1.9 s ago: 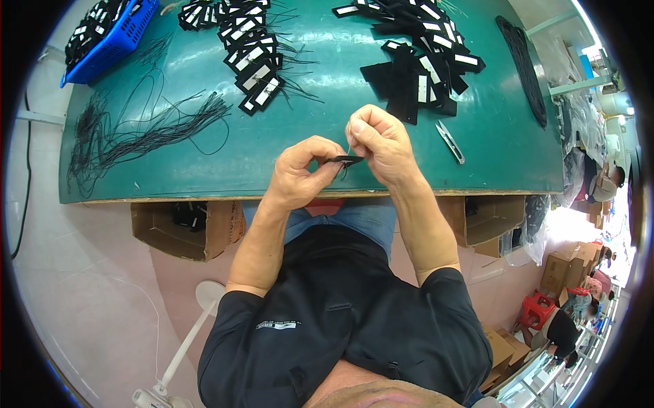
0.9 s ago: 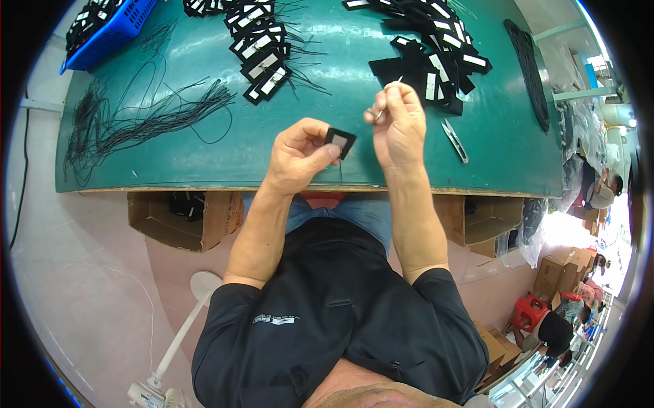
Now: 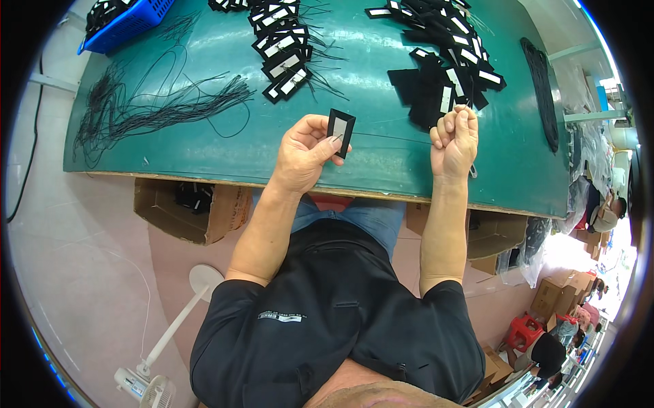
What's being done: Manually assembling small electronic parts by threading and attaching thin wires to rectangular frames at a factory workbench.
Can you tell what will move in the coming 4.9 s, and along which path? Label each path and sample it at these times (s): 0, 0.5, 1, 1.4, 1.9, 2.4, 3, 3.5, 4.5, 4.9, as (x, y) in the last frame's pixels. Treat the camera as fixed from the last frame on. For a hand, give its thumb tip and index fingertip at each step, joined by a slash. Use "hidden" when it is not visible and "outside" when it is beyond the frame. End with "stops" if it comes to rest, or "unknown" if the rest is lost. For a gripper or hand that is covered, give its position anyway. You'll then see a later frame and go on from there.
black rectangular patch with white label: (340, 133) (346, 133) (354, 135) (356, 135) (348, 142) (334, 157) (337, 161) (347, 166) (326, 132) (336, 121)
sewing needle with black thread: (460, 110) (381, 136) (370, 132) (368, 128) (403, 119) (344, 144) (346, 157) (352, 160) (326, 157) (336, 142)
left hand: (338, 139)/(337, 126) (343, 139)/(342, 126) (350, 144)/(351, 130) (352, 143)/(353, 133) (333, 143)/(335, 137) (320, 165)/(326, 163) (320, 171)/(331, 167) (327, 176)/(339, 169) (320, 140)/(316, 136) (332, 130)/(330, 128)
right hand: (467, 111)/(458, 107) (380, 136)/(382, 125) (355, 142)/(360, 141) (356, 142)/(362, 141) (399, 131)/(394, 130) (365, 151)/(361, 142) (364, 155)/(359, 149) (367, 161)/(365, 153) (359, 131)/(357, 118) (339, 138)/(341, 133)

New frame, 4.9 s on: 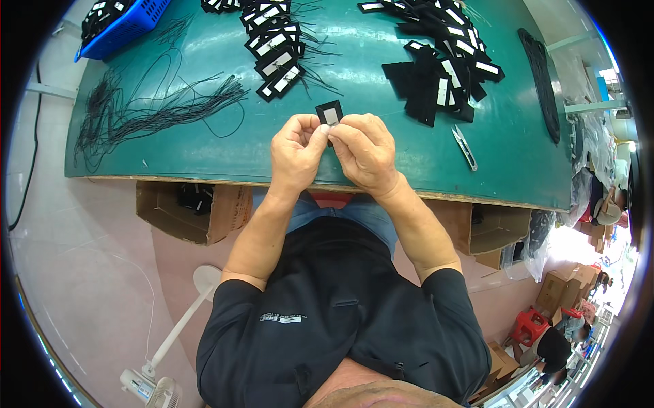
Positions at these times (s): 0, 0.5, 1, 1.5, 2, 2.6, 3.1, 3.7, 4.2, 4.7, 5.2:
black rectangular patch with white label: (330, 117) (339, 116) (318, 112) (326, 115) (328, 116) (329, 116) (329, 116) (336, 119) (344, 123) (347, 148) (361, 163)
sewing needle with black thread: (330, 138) (353, 138) (455, 133) (354, 132) (340, 129) (339, 130) (338, 128) (340, 130) (340, 126) (343, 138) (362, 127)
left hand: (327, 126)/(324, 124) (335, 120)/(330, 118) (315, 116)/(313, 116) (322, 120)/(318, 120) (324, 124)/(320, 122) unknown
right hand: (334, 134)/(335, 129) (353, 137)/(358, 137) (459, 148)/(447, 140) (360, 136)/(358, 134) (348, 135)/(347, 132) (346, 135)/(346, 132) (346, 133)/(345, 131) (350, 137)/(349, 136) (355, 141)/(356, 141) (343, 136)/(342, 139) (360, 129)/(360, 135)

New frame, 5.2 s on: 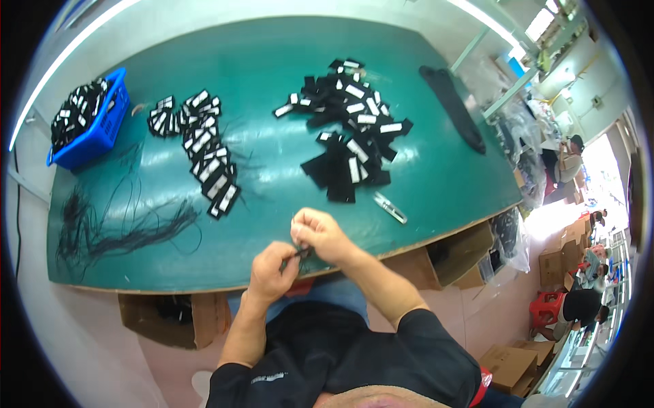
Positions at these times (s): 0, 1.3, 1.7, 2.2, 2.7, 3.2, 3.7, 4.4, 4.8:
black rectangular patch with white label: (301, 254) (283, 261) (278, 255) (267, 252) (265, 256) (267, 257) stops
sewing needle with black thread: (294, 224) (327, 147) (325, 156) (282, 229) (271, 246) (274, 250) stops
left hand: (295, 256)/(292, 252) (274, 264)/(273, 256) (274, 257)/(272, 251) (258, 260)/(258, 254) (257, 264)/(256, 257) (260, 262)/(258, 262) (260, 262)/(261, 263) (264, 264)/(264, 263) (270, 268)/(266, 263)
right hand: (293, 227)/(294, 232) (329, 148)/(324, 157) (326, 161)/(323, 167) (295, 221)/(290, 219) (286, 240)/(277, 238) (292, 245)/(282, 243) (296, 243)/(286, 241) stops

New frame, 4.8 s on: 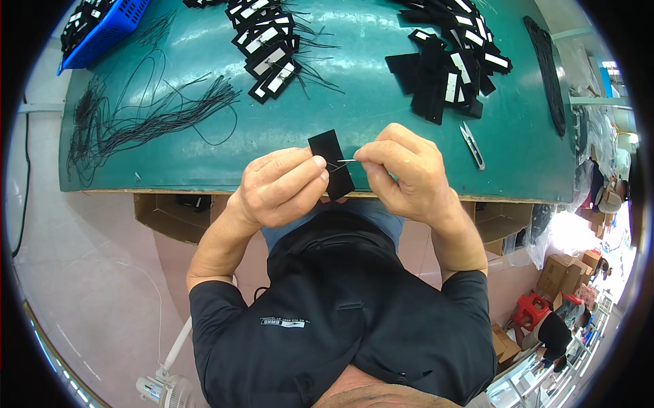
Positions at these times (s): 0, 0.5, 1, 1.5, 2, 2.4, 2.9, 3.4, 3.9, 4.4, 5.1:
black rectangular patch with white label: (331, 165) (335, 165) (333, 160) (339, 150) (328, 138) (324, 132) (327, 133) (332, 134) (331, 132) (327, 133) (334, 140)
sewing needle with black thread: (347, 160) (348, 160) (353, 141) (355, 124) (352, 122) (338, 134) (342, 134) (347, 140) (345, 140) (341, 144) (334, 137)
left hand: (325, 179)/(325, 174) (326, 178)/(327, 174) (318, 168)/(323, 166) (326, 162)/(327, 154) (329, 154)/(322, 139) (324, 147)/(315, 131) (328, 147)/(319, 132) (331, 148)/(329, 142) (330, 147)/(327, 138) (329, 148)/(324, 139) (333, 154)/(322, 143)
right hand: (372, 157)/(364, 154) (373, 157)/(365, 154) (370, 147)/(365, 142) (354, 139)/(345, 141) (357, 133)/(356, 131) (354, 141)/(355, 141) (356, 141)/(357, 140) (360, 146)/(359, 144) (355, 145)/(358, 143) (349, 164)/(351, 152) (347, 148)/(354, 139)

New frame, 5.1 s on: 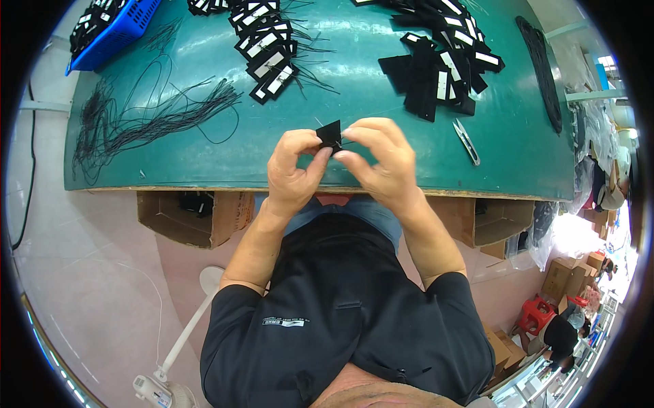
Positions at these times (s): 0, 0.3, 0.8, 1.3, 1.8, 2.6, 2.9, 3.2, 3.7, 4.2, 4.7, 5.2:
black rectangular patch with white label: (329, 137) (334, 155) (331, 161) (335, 166) (333, 178) (338, 171) (336, 169) (338, 177) (338, 181) (324, 174) (327, 170) (333, 169)
sewing needle with black thread: (329, 134) (344, 141) (346, 154) (349, 161) (348, 167) (354, 155) (353, 151) (355, 160) (356, 166) (397, 134) (453, 124) (449, 123)
left hand: (329, 151)/(318, 139) (330, 168)/(312, 137) (326, 171)/(320, 144) (329, 178)/(329, 153) (330, 180)/(329, 161) (331, 173)/(330, 158) (324, 169)/(327, 159) (328, 169)/(331, 160) (326, 174)/(333, 170) (311, 172)/(320, 165) (315, 165)/(322, 159) (324, 170)/(326, 161)
right hand: (342, 143)/(347, 133) (358, 137)/(356, 127) (348, 156)/(343, 149) (355, 162)/(349, 155) (358, 169)/(355, 166) (366, 146)/(359, 148) (361, 142)/(351, 149) (368, 146)/(360, 155) (371, 153)/(363, 161) (408, 117)/(394, 126) (463, 118)/(451, 125) (462, 115)/(448, 118)

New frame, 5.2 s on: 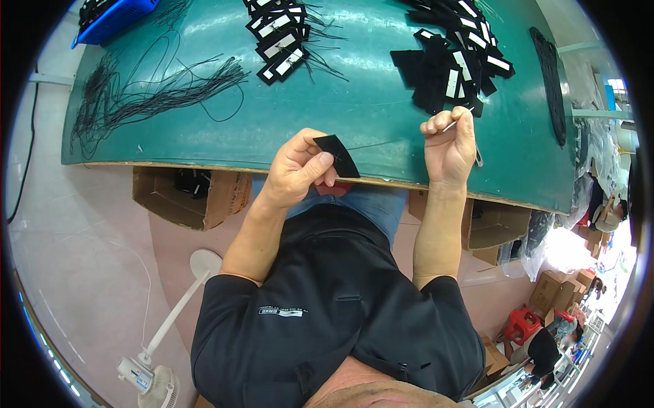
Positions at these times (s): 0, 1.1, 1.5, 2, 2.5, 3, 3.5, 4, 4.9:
black rectangular patch with white label: (336, 156) (332, 138) (340, 137) (334, 135) (324, 128) (326, 124) (332, 125) (321, 117) (323, 121)
sewing needle with black thread: (457, 121) (357, 126) (347, 136) (350, 117) (343, 124) (349, 123) (354, 119) (381, 138) (338, 124)
left hand: (327, 157)/(329, 147) (330, 143)/(332, 132) (338, 144)/(341, 133) (341, 143)/(333, 131) (329, 128)/(314, 116) (324, 120)/(303, 101) (330, 120)/(323, 110) (317, 114)/(306, 108) (319, 119)/(308, 110)
right hand: (470, 115)/(456, 116) (352, 140)/(353, 134) (350, 137)/(355, 134) (349, 125)/(354, 124) (342, 132)/(345, 133) (349, 128)/(353, 128) (360, 121)/(363, 119) (381, 121)/(377, 107) (351, 130)/(356, 127)

